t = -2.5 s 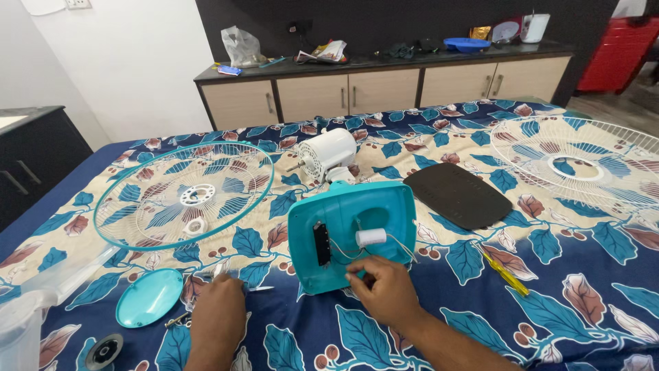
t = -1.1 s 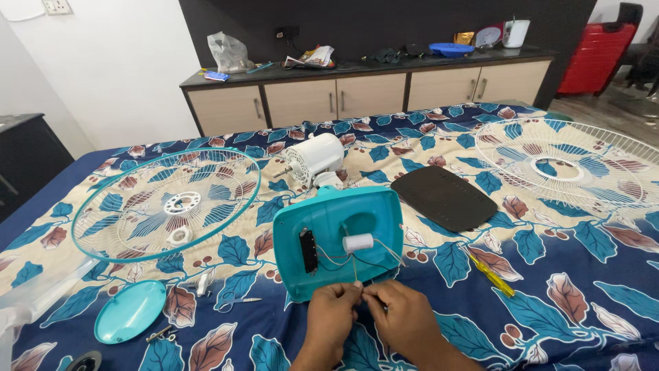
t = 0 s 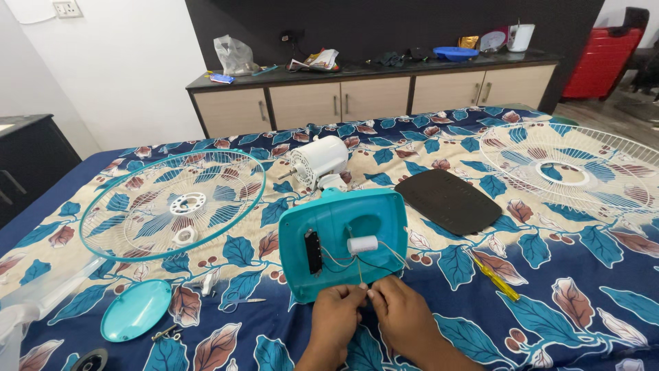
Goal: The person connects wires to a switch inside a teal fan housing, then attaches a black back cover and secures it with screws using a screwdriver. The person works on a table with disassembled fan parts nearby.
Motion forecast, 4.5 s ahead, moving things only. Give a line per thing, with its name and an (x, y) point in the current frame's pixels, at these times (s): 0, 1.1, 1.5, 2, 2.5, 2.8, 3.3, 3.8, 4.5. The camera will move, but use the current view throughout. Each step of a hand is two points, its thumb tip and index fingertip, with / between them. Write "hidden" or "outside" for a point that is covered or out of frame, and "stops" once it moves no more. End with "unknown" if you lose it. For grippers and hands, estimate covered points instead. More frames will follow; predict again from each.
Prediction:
thin fan wires: (360, 274) (361, 273) (359, 272) (359, 273) (357, 272) (359, 273) (353, 271) (337, 264) (326, 251)
left hand: (365, 284)/(368, 301) (365, 284)/(368, 299) (364, 284)/(369, 296) (364, 284)/(367, 299) (360, 283)/(366, 297) (362, 285)/(368, 298) (353, 284)/(359, 294) (341, 272)/(343, 286) (315, 256)/(293, 234)
right hand: (371, 293)/(376, 295) (372, 290)/(376, 293) (376, 302)/(374, 280) (369, 292)/(376, 295) (366, 302)/(369, 291) (370, 292)/(374, 292) (378, 282)/(383, 284) (346, 272)/(341, 259) (329, 246)/(327, 237)

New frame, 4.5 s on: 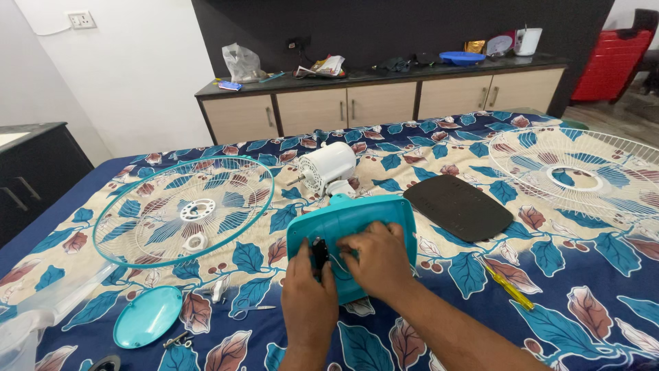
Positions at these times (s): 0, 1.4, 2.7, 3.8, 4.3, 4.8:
thin fan wires: (338, 260) (340, 256) (342, 263) (340, 265) (338, 267) (349, 276)
left hand: (327, 264)/(305, 242) (336, 254)/(331, 262) (338, 257)/(333, 268) (325, 271)/(311, 255) (340, 279)/(335, 267) (347, 284)/(342, 282)
right hand: (342, 255)/(339, 245) (343, 264)/(344, 257) (343, 270)/(345, 267) (343, 256)/(343, 256) (346, 272)/(348, 270) (360, 285)/(371, 265)

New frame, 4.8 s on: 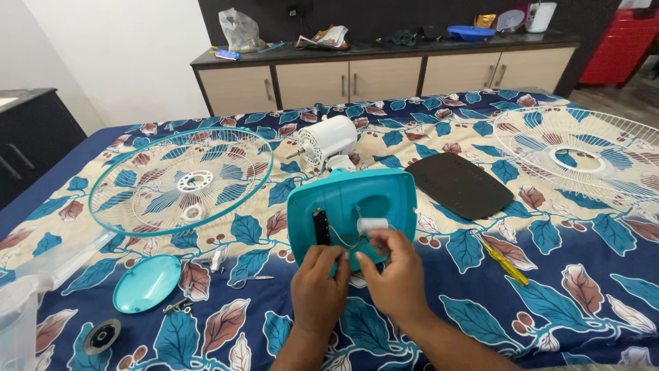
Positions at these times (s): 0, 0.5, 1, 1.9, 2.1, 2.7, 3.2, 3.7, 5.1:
thin fan wires: (348, 245) (373, 252) stops
left hand: (346, 253)/(342, 250) (365, 263)/(359, 257) (375, 263)/(377, 268) (384, 263)/(386, 275) (384, 260)/(383, 276) (381, 261)/(382, 275) (385, 261)/(390, 274) (386, 261)/(386, 275) (383, 261)/(384, 279)
right hand: (359, 255)/(371, 235) (382, 269)/(377, 277) (386, 281)/(386, 278) (388, 266)/(394, 271) (392, 256)/(402, 272) (389, 276)/(389, 267) (392, 263)/(397, 269) (407, 252)/(405, 251) (392, 271)/(392, 265)

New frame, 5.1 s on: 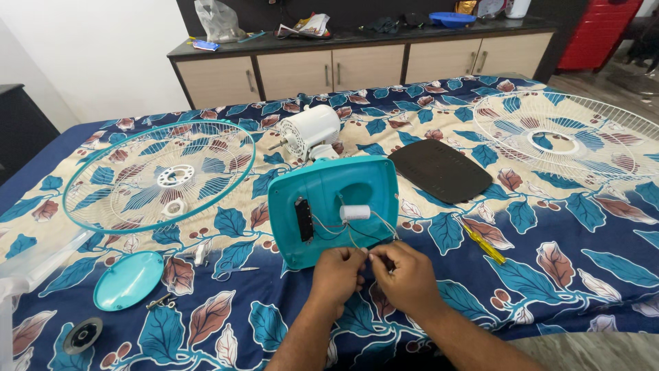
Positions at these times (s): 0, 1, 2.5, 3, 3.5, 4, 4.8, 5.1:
small metal scissors: (235, 270) (237, 269) (372, 269) (381, 265) (382, 275) (370, 275) (371, 271) (396, 261)
left hand: (364, 248)/(365, 265) (227, 267)/(227, 246) (371, 292)/(368, 286) (338, 248)/(347, 253) (359, 247)/(358, 248) (365, 242)/(363, 246) stops
right hand: (372, 257)/(373, 251) (393, 239)/(402, 263) (375, 280)/(364, 268) (382, 272)/(372, 269) (379, 285)/(376, 285) (364, 284)/(363, 288) (366, 285)/(364, 288) (387, 274)/(394, 266)

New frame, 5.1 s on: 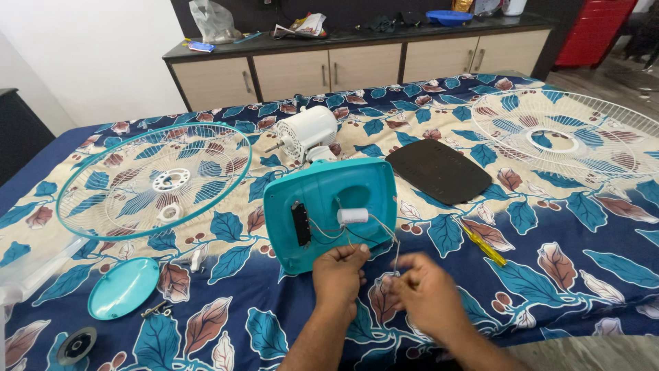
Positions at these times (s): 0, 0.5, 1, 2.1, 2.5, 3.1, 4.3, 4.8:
small metal scissors: (395, 264) (426, 259) hidden (431, 262) stops
thin fan wires: (349, 237) (350, 236) (351, 237) (349, 235) (343, 232) (329, 236) (310, 227) (312, 228)
left hand: (367, 246)/(365, 250) (366, 248)/(365, 250) (364, 247)/(367, 251) (361, 247)/(361, 245) (344, 244)/(341, 242) (331, 243)/(333, 247) (300, 230)/(286, 214) (313, 230)/(307, 213)
right hand: (386, 277)/(393, 269) (432, 262)/(427, 249) (372, 254)/(373, 250) (367, 250)/(373, 251) (363, 232)/(365, 241) (341, 242)/(335, 232) (311, 218)/(314, 215) (320, 227)/(322, 222)

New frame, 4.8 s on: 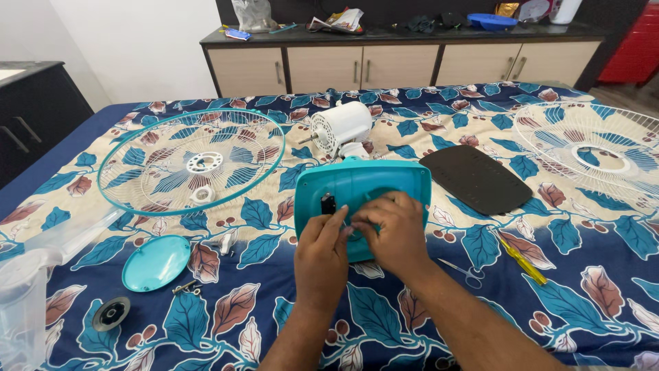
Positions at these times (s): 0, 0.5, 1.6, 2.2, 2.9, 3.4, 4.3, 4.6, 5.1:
thin fan wires: (347, 225) (348, 228) (352, 237) stops
left hand: (348, 227)/(344, 209) (345, 228)/(342, 233) (351, 247)/(350, 246) (330, 238)/(344, 251) (343, 261)/(348, 250) (338, 246)/(353, 260) (347, 257)/(347, 251) (339, 249)/(346, 245) (359, 254)/(355, 259)
right hand: (354, 225)/(356, 219) (354, 230)/(357, 228) (359, 245)/(359, 241) (360, 246)/(361, 244) stops

